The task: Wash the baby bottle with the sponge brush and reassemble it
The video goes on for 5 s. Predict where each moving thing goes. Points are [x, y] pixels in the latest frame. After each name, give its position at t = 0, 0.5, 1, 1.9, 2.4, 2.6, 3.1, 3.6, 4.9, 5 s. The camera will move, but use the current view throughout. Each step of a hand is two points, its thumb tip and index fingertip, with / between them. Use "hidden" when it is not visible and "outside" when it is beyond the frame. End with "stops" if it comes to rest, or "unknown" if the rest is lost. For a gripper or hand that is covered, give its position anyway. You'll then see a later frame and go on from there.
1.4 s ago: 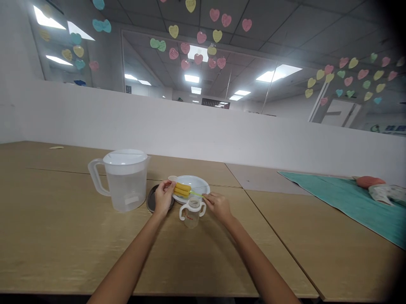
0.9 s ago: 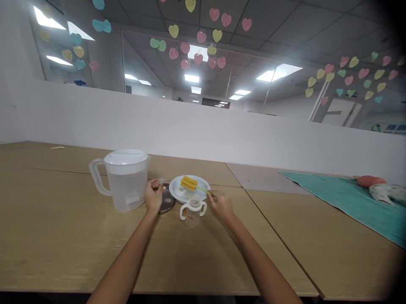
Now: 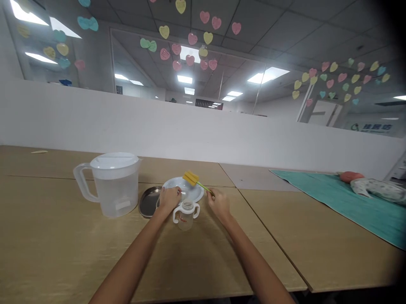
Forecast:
yellow sponge brush with green handle: [198, 183] [197, 184] [189, 188] [185, 192] [186, 193] [186, 192] [184, 194] [188, 190] [192, 187] [192, 187]
clear plastic bottle cap: [181, 193] [174, 191] [162, 192] [168, 193] [169, 193] [169, 191] [163, 192] [170, 190] [153, 195] [152, 194]
left hand: [180, 192]/[182, 193] [179, 189]/[180, 187] [167, 191]/[167, 183] [169, 194]/[170, 181] [171, 196]/[178, 187] [173, 197]/[179, 188] [166, 190]/[167, 187] [174, 195]/[172, 184] [150, 201]/[156, 189] [150, 199]/[154, 186]
right hand: [209, 192]/[207, 191] [209, 192]/[206, 192] [203, 197]/[201, 194] [200, 199]/[198, 197] [200, 199]/[198, 198] [201, 199]/[199, 197] [200, 202]/[198, 197] [203, 200]/[201, 195] [205, 197]/[204, 193] [205, 197]/[204, 193]

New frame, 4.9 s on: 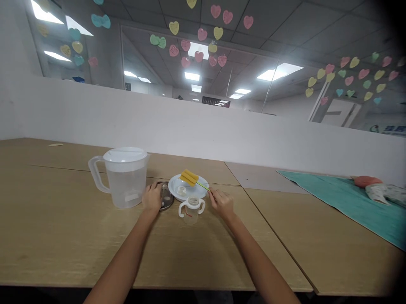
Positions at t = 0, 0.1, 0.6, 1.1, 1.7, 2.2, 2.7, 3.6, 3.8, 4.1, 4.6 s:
yellow sponge brush with green handle: [197, 182] [198, 183] [203, 177] [191, 187] [191, 189] [192, 186] [194, 187] [199, 184] [199, 183] [201, 182] [199, 185]
bottle straw with white weight: hidden hidden hidden hidden hidden hidden [170, 181] [169, 180] [160, 177] [164, 194] hidden
left hand: [157, 194]/[163, 183] [156, 193]/[161, 181] [169, 185]/[171, 180] [181, 191]/[181, 193] [184, 191]/[183, 192] [184, 193]/[185, 195] [176, 183]/[174, 179] [170, 181]/[168, 179] [158, 180]/[158, 172] [156, 186]/[162, 177] [162, 190]/[160, 189]
right hand: [210, 193]/[209, 189] [210, 193]/[209, 190] [210, 191]/[209, 189] [202, 200]/[201, 205] [204, 201]/[202, 203] [205, 198]/[202, 202] [207, 192]/[205, 199] [210, 190]/[210, 197] stops

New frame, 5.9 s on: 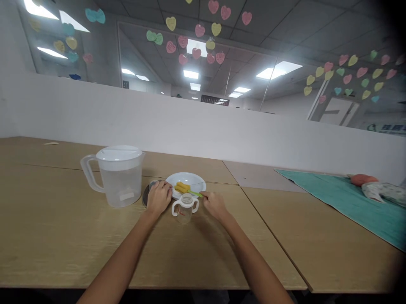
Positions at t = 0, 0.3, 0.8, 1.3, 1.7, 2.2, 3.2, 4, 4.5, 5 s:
yellow sponge brush with green handle: [191, 192] [189, 193] [187, 192] [187, 193] [189, 190] [208, 175] [202, 175] [187, 187] [188, 191] [183, 191]
white bottle collar ring: hidden hidden hidden hidden hidden [184, 188] [164, 185] [169, 180] [173, 183] [166, 185]
left hand: [171, 189]/[172, 188] [171, 188]/[171, 187] [171, 189]/[172, 186] [170, 188]/[172, 186] [173, 190]/[173, 182] [185, 192]/[188, 190] [162, 185]/[159, 183] [168, 183]/[166, 181] [171, 185]/[172, 180] [169, 190]/[168, 178]
right hand: [206, 197]/[199, 194] [203, 197]/[196, 196] [202, 197]/[198, 195] [204, 198]/[199, 195] [206, 195]/[201, 193] [218, 186]/[214, 183] [201, 191]/[206, 190] [202, 190]/[202, 194] [203, 192]/[202, 197] [201, 193]/[203, 199]

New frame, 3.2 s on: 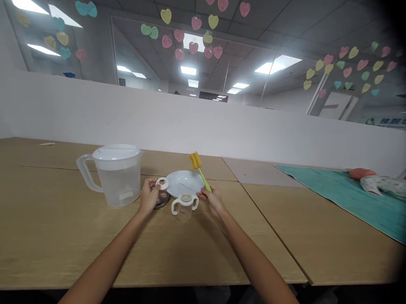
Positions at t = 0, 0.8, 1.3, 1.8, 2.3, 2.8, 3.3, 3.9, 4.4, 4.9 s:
yellow sponge brush with green handle: [201, 172] [186, 185] [187, 189] [182, 189] [193, 182] [192, 185] [192, 186] [194, 184] stops
white bottle collar ring: [162, 183] [168, 179] [172, 181] [164, 183] [151, 189] [154, 192] [154, 195] [151, 197] stops
left hand: [160, 184]/[157, 182] [167, 182]/[165, 180] [169, 183]/[171, 178] [167, 188]/[166, 176] [154, 191]/[152, 180] [155, 194]/[153, 182] [154, 195]/[150, 182] [188, 209]/[184, 190] [190, 212]/[185, 198] [190, 213]/[183, 202]
right hand: [200, 188]/[205, 187] [202, 188]/[201, 192] [202, 190]/[201, 194] [200, 191]/[203, 196] [207, 186]/[210, 193] [205, 187]/[208, 193] [205, 188]/[208, 194] [208, 186]/[211, 192] stops

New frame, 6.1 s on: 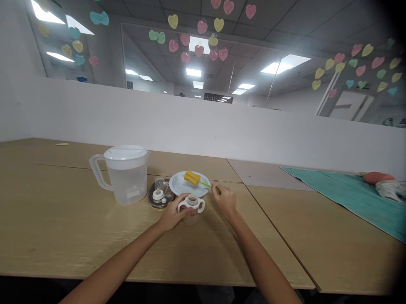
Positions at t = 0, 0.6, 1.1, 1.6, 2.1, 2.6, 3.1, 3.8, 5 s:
yellow sponge brush with green handle: [201, 182] [205, 175] [201, 183] [216, 176] [214, 192] [211, 194] [212, 201] stops
clear baby bottle with white handles: [191, 209] [185, 200] [173, 180] [179, 173] [183, 190] [192, 204] [190, 207] stops
thin wire straw brush: hidden hidden hidden hidden [195, 185] [195, 185] [195, 185] [188, 172] [200, 162]
left hand: [192, 207]/[192, 196] [189, 203]/[183, 185] [182, 182]/[180, 169] [183, 174]/[188, 166] [187, 192]/[181, 179] [195, 212]/[192, 196] [166, 190]/[169, 190] [169, 188]/[168, 191] [164, 182]/[162, 183]
right hand: [214, 185]/[216, 192] [220, 183]/[218, 189] [217, 187]/[221, 193] [230, 178]/[233, 186] [218, 192]/[219, 197] [214, 197]/[214, 200] [208, 186]/[209, 185] [186, 175]/[186, 177] [205, 156]/[203, 164]

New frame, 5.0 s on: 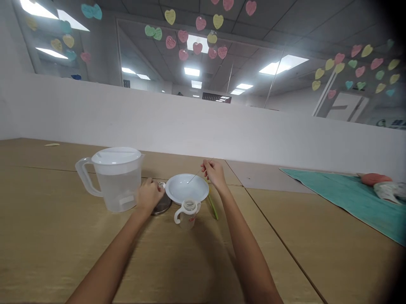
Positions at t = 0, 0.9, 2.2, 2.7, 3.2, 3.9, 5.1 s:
clear silicone nipple: [161, 187] [184, 192] [177, 190] [180, 190] stops
thin wire straw brush: [198, 173] [189, 168] hidden hidden hidden hidden hidden
left hand: [160, 187]/[157, 188] [179, 195]/[182, 195] [178, 192]/[182, 194] [181, 192]/[184, 192] [184, 194]/[185, 196] stops
right hand: [204, 159]/[201, 167] [212, 154]/[207, 164] [189, 166]/[189, 175] [183, 170]/[183, 181] [177, 177]/[179, 186] [174, 182]/[180, 192] [182, 181]/[183, 183]

